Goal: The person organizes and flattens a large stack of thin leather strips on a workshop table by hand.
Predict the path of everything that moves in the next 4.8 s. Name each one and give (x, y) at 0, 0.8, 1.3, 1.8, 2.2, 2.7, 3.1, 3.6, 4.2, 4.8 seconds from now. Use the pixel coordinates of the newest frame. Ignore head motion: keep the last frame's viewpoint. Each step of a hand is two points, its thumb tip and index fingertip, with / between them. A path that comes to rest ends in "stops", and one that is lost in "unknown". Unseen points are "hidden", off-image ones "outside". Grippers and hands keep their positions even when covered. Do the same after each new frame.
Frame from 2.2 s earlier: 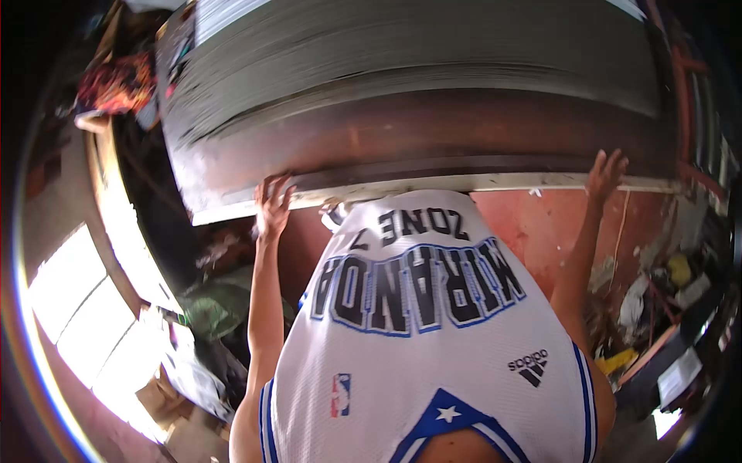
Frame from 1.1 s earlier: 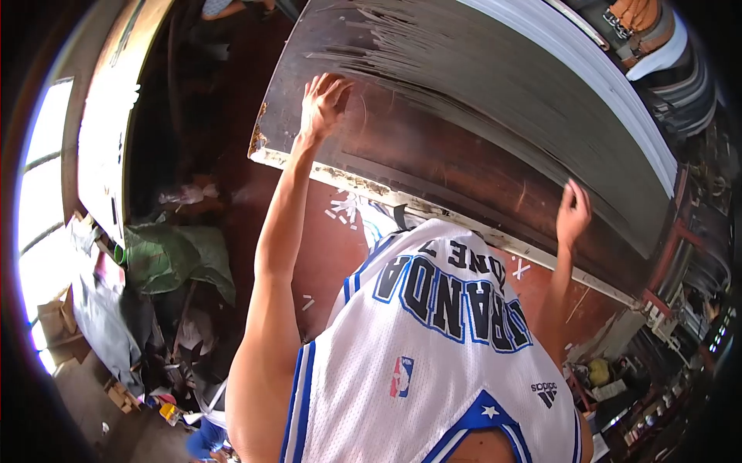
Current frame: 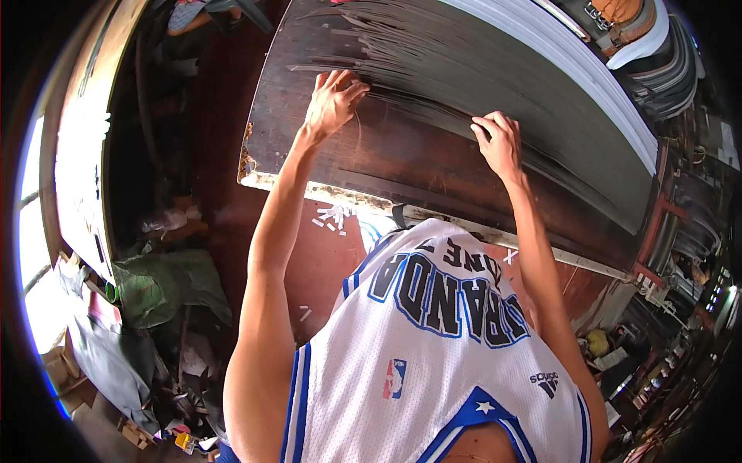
long dark leather strip: (458, 115) (482, 125) (478, 121) (477, 120) (487, 126) (523, 150) (526, 161) (526, 205) (493, 217) (523, 237)
left hand: (362, 94)/(366, 86) (402, 80)/(411, 71) (381, 78)/(385, 71) (367, 88)/(374, 81) (391, 62)/(397, 55) (343, 80)/(350, 73) (288, 105)/(288, 103) (231, 145)/(231, 143) (232, 161)/(226, 161) (223, 163)/(224, 157)
right hand: (474, 126)/(476, 120) (480, 134)/(486, 123) (480, 133)/(483, 125) (485, 130)/(486, 128) (500, 135)/(505, 132) (571, 184)/(579, 187) (616, 197)/(615, 206) (636, 242)/(635, 250) (599, 244)/(603, 247) (593, 270)/(599, 276)

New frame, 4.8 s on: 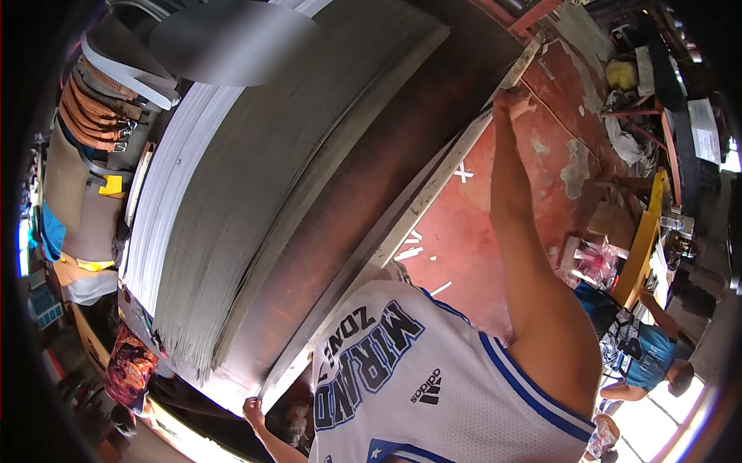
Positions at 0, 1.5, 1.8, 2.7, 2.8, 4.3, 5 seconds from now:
long dark leather strip: (388, 220) (386, 228) (389, 223) (391, 224) (391, 223) (344, 277) (337, 288)
left hand: (258, 400)/(255, 397) (256, 403)/(253, 400) (264, 394)/(251, 388) (266, 386)/(260, 385) (267, 386)/(260, 385) (309, 329)/(299, 322) (319, 314)/(308, 307)
right hand: (498, 92)/(511, 83) (492, 78)/(507, 81) (492, 80)/(501, 82) (495, 80)/(500, 83) (496, 79)/(501, 81) (438, 161)/(427, 155) (380, 235)/(370, 228)

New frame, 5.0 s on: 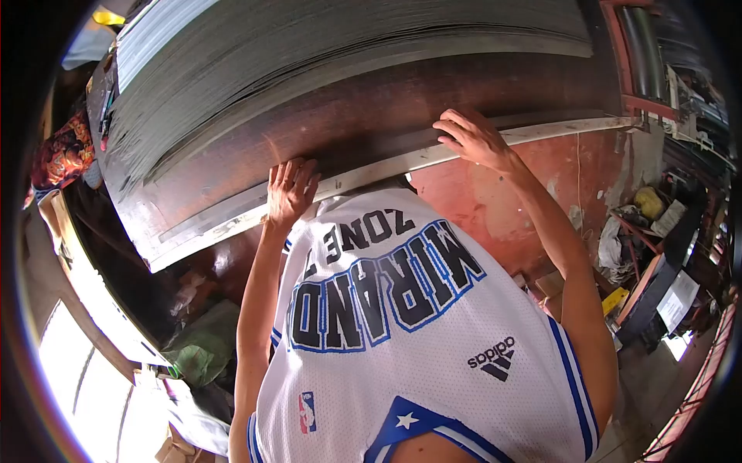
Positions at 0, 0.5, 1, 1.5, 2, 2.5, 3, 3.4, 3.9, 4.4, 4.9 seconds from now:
long dark leather strip: (377, 154) (320, 167) (259, 211) (281, 192) (295, 178) (260, 208) stops
left hand: (315, 175)/(312, 160) (311, 177)/(307, 160) (213, 224)/(206, 204) (247, 200)/(238, 183) (234, 205)/(224, 195) (186, 163)/(181, 157) (203, 140)/(197, 132) (208, 136)/(202, 130) (202, 141)/(193, 133) (161, 131)/(154, 124) (183, 79)/(179, 69)
right hand: (441, 139)/(438, 125) (436, 135)/(430, 119) (413, 143)/(403, 135) (468, 128)/(460, 120) (490, 128)/(483, 119) (401, 90)/(397, 84) (275, 103)/(269, 99) (282, 99)/(275, 95) (260, 91)/(248, 76) (248, 66)/(233, 38) (246, 68)/(236, 37)

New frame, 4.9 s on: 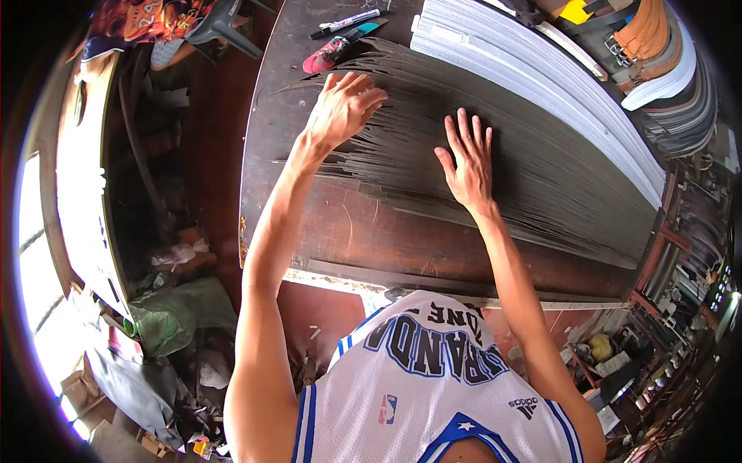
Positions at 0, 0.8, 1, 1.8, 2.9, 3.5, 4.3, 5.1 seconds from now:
left hand: (378, 104)/(383, 94) (385, 115)/(388, 105) (383, 114)/(387, 104) (398, 58)/(403, 51) (330, 184)/(335, 175) (330, 172)/(330, 162) (340, 165)/(341, 156) (340, 162)/(343, 155)
right hand: (437, 149)/(446, 117) (441, 157)/(451, 126) (441, 158)/(452, 127) (435, 118)/(447, 87) (447, 214)/(444, 199) (448, 203)/(446, 195) (446, 195)/(444, 186) (448, 193)/(443, 182)

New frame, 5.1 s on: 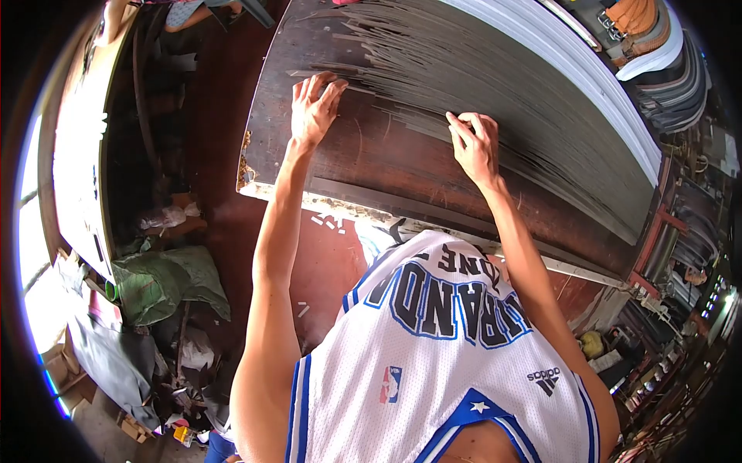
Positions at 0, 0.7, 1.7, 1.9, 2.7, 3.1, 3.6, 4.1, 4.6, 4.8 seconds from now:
long dark leather strip: hidden hidden hidden hidden hidden hidden (446, 124) (462, 129) (465, 143) (453, 143)
left hand: (341, 91)/(344, 81) (336, 96)/(346, 83) (369, 106)/(377, 97) (370, 107)/(375, 99) (381, 109)/(386, 99) (380, 112)/(386, 102) (384, 114)/(392, 103) (389, 121)/(400, 110) (396, 141)/(410, 129) (388, 128)/(397, 119)
right hand: (452, 129)/(448, 115) (451, 134)/(446, 120) (453, 131)/(451, 124) (451, 133)/(451, 125) (450, 132)/(452, 125) (453, 131)/(453, 125) (455, 130)/(454, 124) (456, 128)/(456, 124) (443, 157)/(454, 126) (453, 149)/(460, 141)

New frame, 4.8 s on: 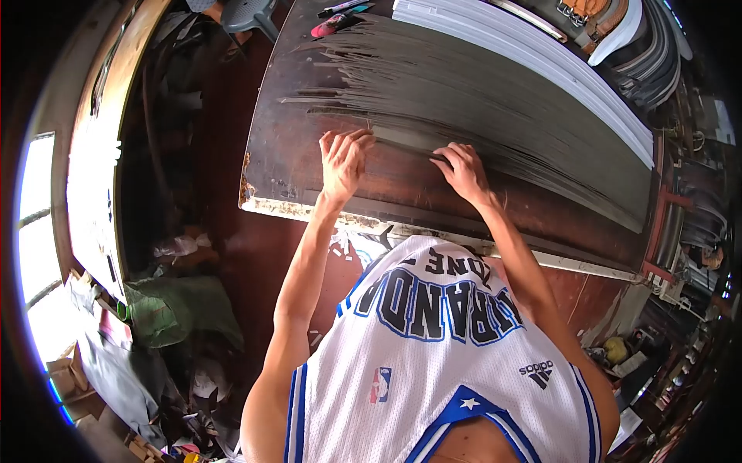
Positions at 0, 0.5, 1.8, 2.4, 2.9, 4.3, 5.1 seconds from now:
long dark leather strip: (429, 154) (484, 166) (537, 191) (518, 206) (465, 220) (510, 234) (525, 235)
left hand: (365, 146)/(371, 136) (346, 141)/(357, 128) (254, 141)/(254, 136) (214, 151)/(216, 150) (205, 172)/(205, 170) (386, 212)/(396, 195) (387, 207)/(394, 194)
right hand: (433, 162)/(439, 154) (502, 180)/(512, 177) (609, 236)/(609, 232) (624, 252)/(626, 249) (599, 256)/(598, 256) (594, 261)/(593, 249) (589, 255)/(589, 247)

